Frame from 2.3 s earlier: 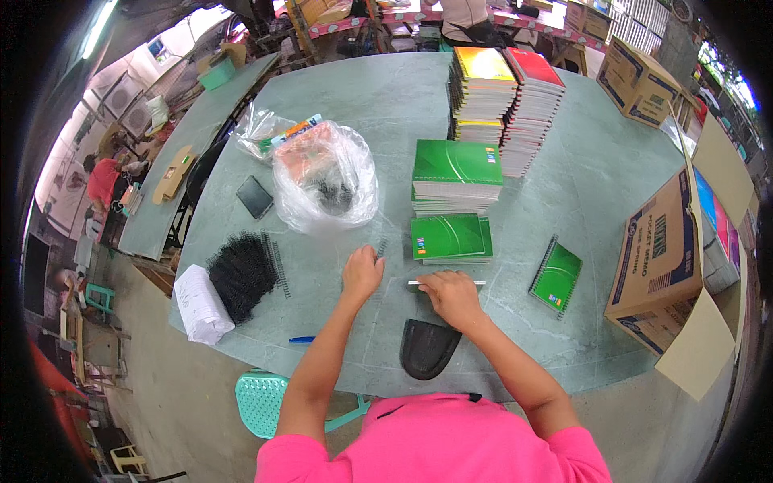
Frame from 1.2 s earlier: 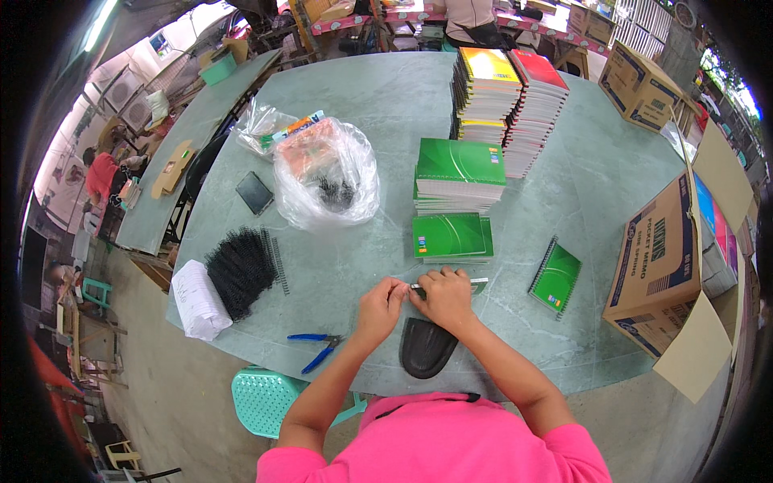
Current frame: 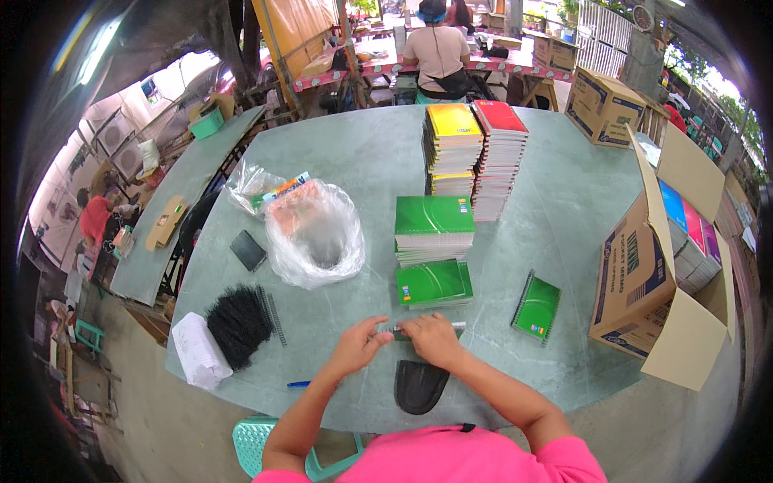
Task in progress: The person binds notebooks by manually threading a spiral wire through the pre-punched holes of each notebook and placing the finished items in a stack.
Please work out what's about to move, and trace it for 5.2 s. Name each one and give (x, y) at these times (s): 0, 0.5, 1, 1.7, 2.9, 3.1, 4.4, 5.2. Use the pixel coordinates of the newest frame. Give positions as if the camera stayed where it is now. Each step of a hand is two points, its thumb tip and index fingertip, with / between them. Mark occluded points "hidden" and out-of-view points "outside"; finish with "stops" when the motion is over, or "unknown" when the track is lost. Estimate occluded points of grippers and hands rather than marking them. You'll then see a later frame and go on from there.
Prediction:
green pocket notebook: (432, 331) (431, 329) (426, 329) (416, 333) (424, 340) (429, 339) (428, 342) (517, 312)
black rubber sole piece: (420, 385) (420, 385) (392, 340) (386, 326) (427, 374) (429, 373) (440, 360) (440, 360)
black spiral wire: (368, 333) (362, 336) (373, 320) (383, 326) (418, 335) (419, 335) (421, 336) (536, 323)
left hand: (388, 338)/(383, 331) (397, 344)/(391, 331) (383, 345)/(381, 324) (379, 329)/(379, 308) (428, 366)/(426, 353) (430, 367)/(426, 353) (456, 341)/(456, 333) (490, 365)/(510, 342)
right hand: (408, 338)/(402, 328) (399, 339)/(399, 330) (440, 333)/(438, 325) (438, 335)/(434, 327) (441, 342)/(436, 333) (441, 340)/(436, 331) (450, 341)/(446, 338) (531, 316)/(523, 316)

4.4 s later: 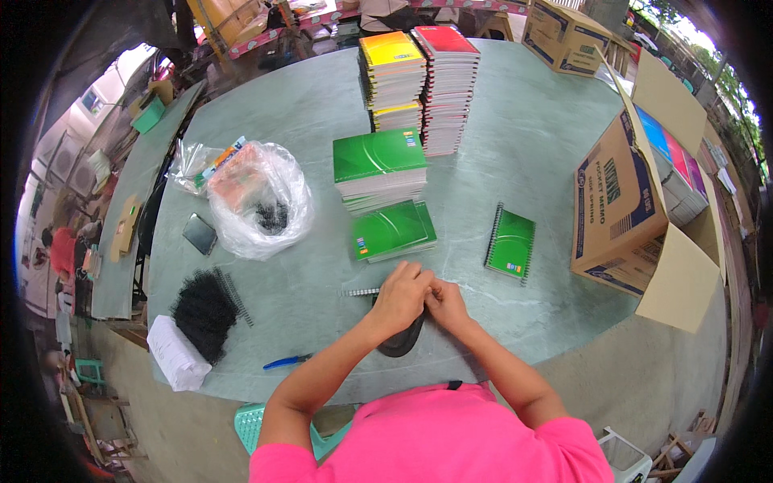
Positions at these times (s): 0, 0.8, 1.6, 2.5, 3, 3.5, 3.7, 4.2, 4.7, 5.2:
green pocket notebook: (395, 297) (486, 253) (514, 245) stops
green pocket notebook: (390, 229) (390, 229) (390, 229) (380, 264) (400, 285) (399, 277) stops
black rubber sole piece: (400, 330) (400, 330) (424, 332) (418, 336) stops
black spiral wire: (386, 291) (510, 264) (494, 240) stops
black spiral wire: (239, 299) (239, 299) (239, 299) (239, 299) (239, 299) (284, 295) (329, 302) (334, 295) (330, 303) (340, 298)
left hand: (426, 291)/(425, 283) (467, 314)/(486, 287) (408, 331)/(401, 317) (363, 287)/(364, 279) (348, 287)/(344, 272) (300, 289)/(298, 281) (351, 296)/(350, 290) (353, 285)/(351, 291) (349, 301)/(346, 299) (351, 301)/(350, 295)
right hand: (421, 290)/(416, 287) (506, 255)/(497, 256) (488, 236)/(497, 217) (385, 272)/(384, 250) (395, 292)/(391, 285) (390, 280)/(386, 276) (385, 281)/(381, 275) (380, 287)/(376, 280) (365, 287)/(367, 278) (367, 295)/(369, 288)

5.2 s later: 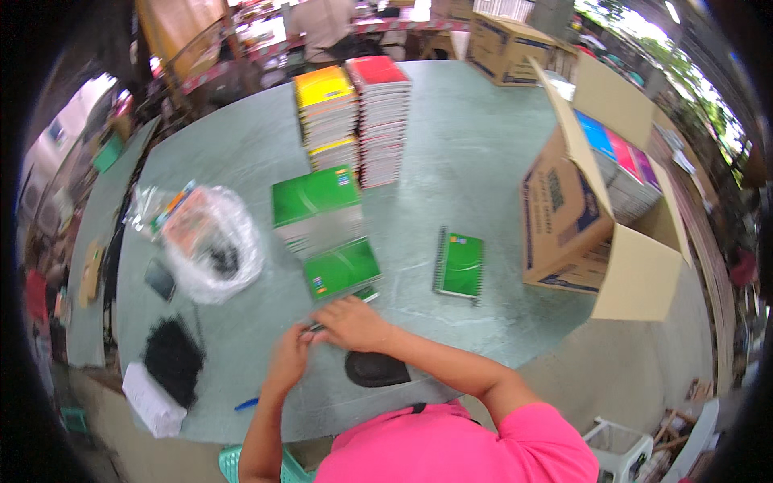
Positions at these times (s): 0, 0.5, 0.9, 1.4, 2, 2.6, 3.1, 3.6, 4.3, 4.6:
green pocket notebook: (347, 309) (344, 311) (344, 312) (354, 305) (354, 311) (352, 314) (350, 317) (351, 322) (471, 262) (466, 264)
black rubber sole piece: (377, 366) (377, 366) (371, 368) (310, 332) (335, 336) (336, 311) (357, 375) stops
black spiral wire: (296, 334) (292, 328) (284, 337) (293, 313) (329, 308) (336, 312) (341, 314) (341, 319) (452, 261) (446, 262)
left hand: (308, 336)/(307, 330) (307, 327)/(301, 321) (376, 370)/(374, 335) (309, 338)/(305, 309) (329, 331)/(334, 309) (328, 309)/(320, 288) (382, 327)/(379, 307) (383, 325)/(380, 315) (368, 312)/(365, 300) (360, 307)/(357, 290)
right hand: (322, 330)/(323, 323) (345, 316)/(344, 305) (352, 313)/(352, 307) (362, 306)/(358, 297) (368, 315)/(364, 306) (364, 322)/(356, 312) (369, 324)/(364, 317) (375, 323)/(373, 325) (453, 297)/(454, 278) (448, 297)/(447, 279)

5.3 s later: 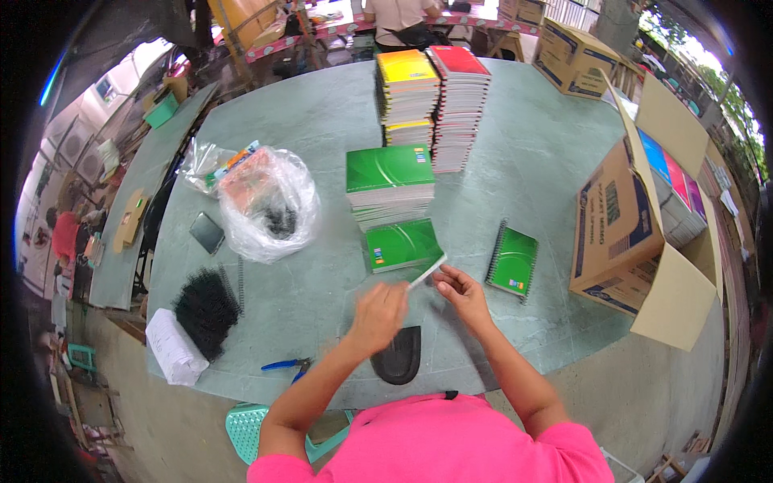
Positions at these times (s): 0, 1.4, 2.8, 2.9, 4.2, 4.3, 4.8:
green pocket notebook: (419, 275) (411, 293) (399, 301) (398, 298) (406, 295) stops
black spiral wire: (240, 287) (335, 303) (340, 301) (341, 302) (353, 304) stops
left hand: (404, 302)/(404, 286) (352, 299)/(356, 301) (393, 349)/(382, 332) (392, 348)/(381, 331) (385, 305)/(380, 293) (382, 303)/(378, 294) (387, 312)/(374, 304)
right hand: (439, 284)/(437, 273) (390, 298)/(394, 294) (390, 298)/(389, 287) (399, 296)/(398, 286) (412, 299)/(407, 291) stops

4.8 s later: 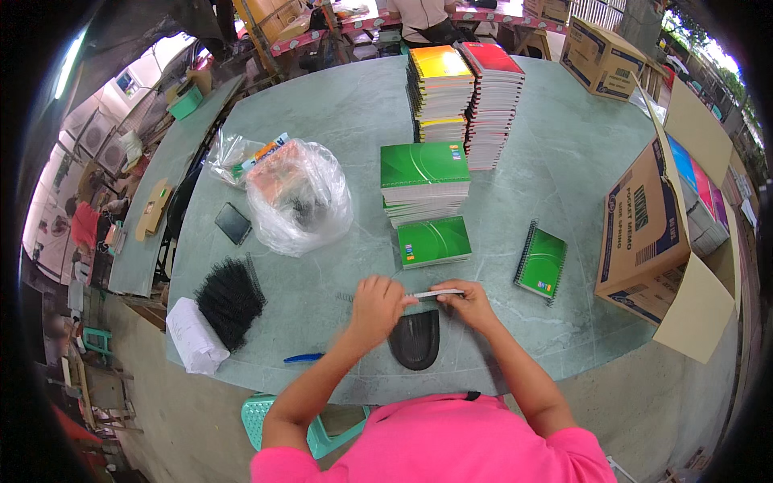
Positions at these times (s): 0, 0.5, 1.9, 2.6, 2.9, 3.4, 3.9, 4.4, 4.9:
black rubber sole piece: (414, 339) (386, 297) (430, 349) (430, 349) (430, 349) (384, 303) (424, 365) stops
left hand: (412, 309)/(399, 302) (387, 315)/(380, 295) (411, 304)/(405, 295) (412, 300)/(407, 296) (420, 325)/(405, 316) (381, 308)/(382, 289) (415, 340)/(413, 327) (410, 304)/(409, 296) (421, 323)/(413, 311)
right hand: (437, 297)/(431, 287) (433, 293)/(430, 285) (433, 301)/(428, 293) (434, 303)/(428, 294) (433, 304)/(430, 293) (435, 293)/(431, 286) (436, 300)/(428, 291) (424, 304)/(422, 295) (419, 305)/(423, 294)

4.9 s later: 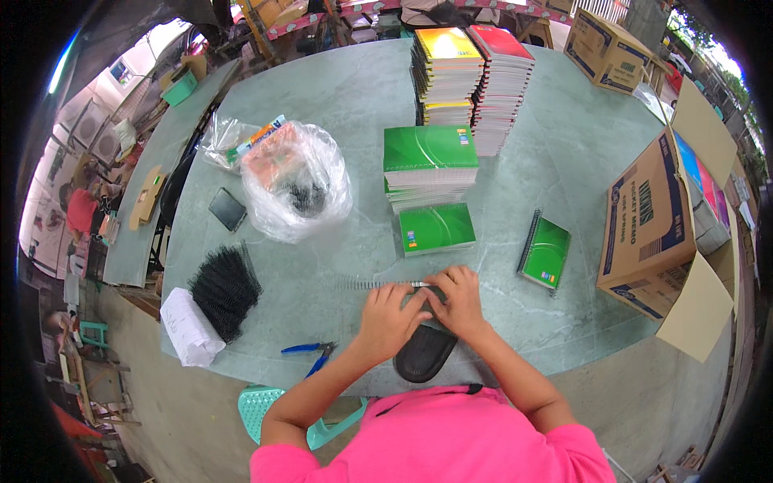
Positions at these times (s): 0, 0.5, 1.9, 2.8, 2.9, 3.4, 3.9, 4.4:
green pocket notebook: (435, 287) (427, 286) (425, 291) (427, 290) (426, 290) (434, 285) (547, 257) (544, 253)
black rubber sole piece: (424, 353) (410, 340) (422, 295) (418, 348) stops
black spiral wire: (382, 285) (380, 281) (401, 282) (417, 284) (416, 286) (425, 276) (568, 264) (527, 244)
left hand: (423, 313)/(415, 301) (401, 331)/(393, 308) (412, 293)/(414, 272) (456, 296)/(455, 287) (456, 298)/(455, 288) (426, 294)/(423, 278) (468, 307)/(471, 288) (451, 309)/(453, 294)
right hand: (421, 294)/(425, 283) (431, 290)/(427, 278) (443, 295)/(437, 283) (446, 297)/(440, 290) (446, 297)/(440, 289) (469, 287)/(471, 292) (554, 250)/(564, 238) (560, 250)/(572, 239)

